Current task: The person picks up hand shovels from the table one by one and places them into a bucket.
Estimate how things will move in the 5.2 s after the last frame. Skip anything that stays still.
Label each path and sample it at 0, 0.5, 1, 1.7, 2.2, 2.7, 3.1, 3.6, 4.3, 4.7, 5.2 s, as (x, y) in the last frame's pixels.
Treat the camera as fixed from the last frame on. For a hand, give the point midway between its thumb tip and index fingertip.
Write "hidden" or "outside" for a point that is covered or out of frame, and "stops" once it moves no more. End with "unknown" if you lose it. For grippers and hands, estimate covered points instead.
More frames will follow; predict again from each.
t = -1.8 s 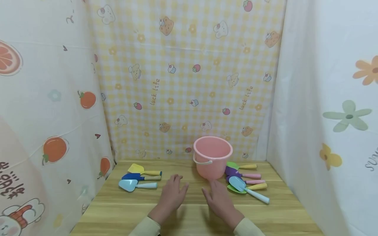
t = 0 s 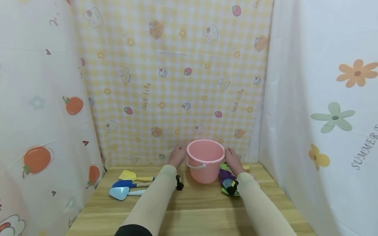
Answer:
pink plastic bucket: (205, 161) (205, 161) (206, 161) (199, 165) (194, 172) (192, 177) (191, 181) stops
left hand: (182, 147) (187, 146) (187, 150) (180, 150) (173, 157) (171, 162) (170, 166) stops
right hand: (224, 148) (221, 151) (220, 152) (214, 154) (209, 159) (208, 163) (209, 165) (208, 167) (208, 166) (209, 164) (209, 163)

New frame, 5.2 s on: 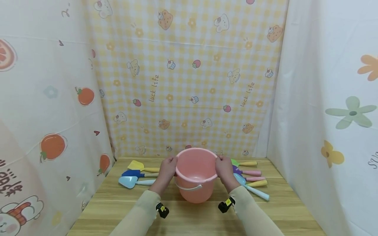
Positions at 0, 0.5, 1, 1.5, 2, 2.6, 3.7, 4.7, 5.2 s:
light blue hand shovel: (136, 182) (136, 182) (136, 182) (136, 182) (136, 182) (135, 181) (140, 179) (144, 172) (148, 167)
left hand: (176, 160) (176, 159) (170, 156) (160, 161) (155, 174) (153, 185) (154, 177) (151, 164) (155, 158)

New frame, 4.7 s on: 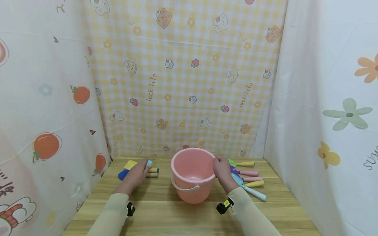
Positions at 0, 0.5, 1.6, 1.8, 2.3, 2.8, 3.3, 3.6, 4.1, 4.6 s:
light blue hand shovel: (141, 172) (145, 167) (150, 162) (151, 161) (155, 159) (158, 155) (163, 152) (166, 149) (172, 145) (177, 143)
left hand: (148, 165) (153, 158) (156, 149) (157, 148) (159, 145) (161, 140) (166, 136) (169, 132) (175, 130) (180, 128)

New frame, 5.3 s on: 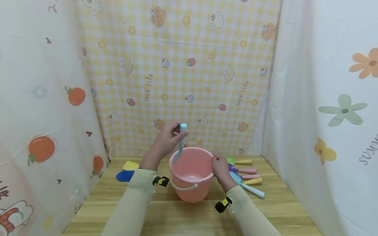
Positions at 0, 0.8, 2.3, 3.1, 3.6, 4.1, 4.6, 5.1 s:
light blue hand shovel: (181, 146) (186, 153) (191, 167) (197, 171) (201, 173) (202, 176) stops
left hand: (185, 131) (194, 140) (200, 159) (201, 168) (203, 175) (201, 179) stops

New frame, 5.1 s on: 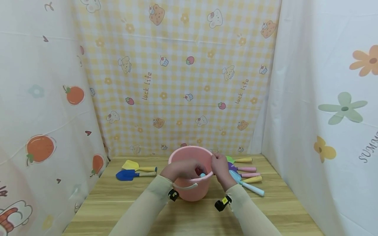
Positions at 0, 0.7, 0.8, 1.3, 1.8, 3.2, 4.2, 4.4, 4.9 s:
light blue hand shovel: (202, 176) (191, 177) stops
left hand: (202, 181) (199, 177) (200, 177) (197, 165) (175, 148) (150, 174) (148, 178) stops

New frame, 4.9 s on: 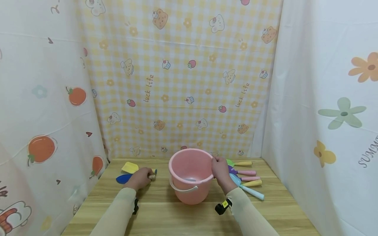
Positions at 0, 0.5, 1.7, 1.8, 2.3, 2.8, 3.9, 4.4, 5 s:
dark blue shovel with wooden handle: (135, 178) (135, 178) (147, 168) (147, 167) (151, 162) (155, 155) (165, 145) (170, 144) (181, 146)
left hand: (148, 180) (149, 179) (151, 166) (152, 164) (153, 159) (157, 153) (169, 142) (174, 138) (187, 141)

